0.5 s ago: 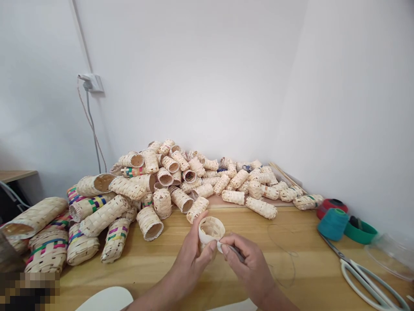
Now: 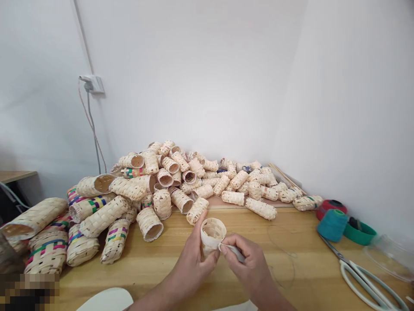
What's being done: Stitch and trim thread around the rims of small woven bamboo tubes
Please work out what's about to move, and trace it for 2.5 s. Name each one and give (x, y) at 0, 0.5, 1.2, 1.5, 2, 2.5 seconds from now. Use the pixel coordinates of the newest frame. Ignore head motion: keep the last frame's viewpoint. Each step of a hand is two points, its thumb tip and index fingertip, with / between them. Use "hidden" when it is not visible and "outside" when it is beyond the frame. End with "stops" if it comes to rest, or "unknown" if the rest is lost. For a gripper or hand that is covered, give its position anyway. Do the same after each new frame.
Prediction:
small woven bamboo tube: (212, 237) (213, 248) (212, 243) stops
white fabric strip: (241, 307) (242, 307) (239, 305) (232, 301) (222, 305) (220, 306)
small gray thread snips: (236, 253) (236, 247) (233, 250) (229, 255) (227, 272) hidden
left hand: (218, 247)/(203, 210) (218, 244)/(204, 213) (217, 247)/(223, 257) (219, 242)/(222, 255) (216, 240)/(216, 248) (222, 260)/(220, 262)
right hand: (224, 248)/(223, 257) (226, 241)/(226, 249) (225, 244)/(223, 251) (223, 248)/(217, 252) (222, 272)/(211, 242) (228, 263)/(217, 236)

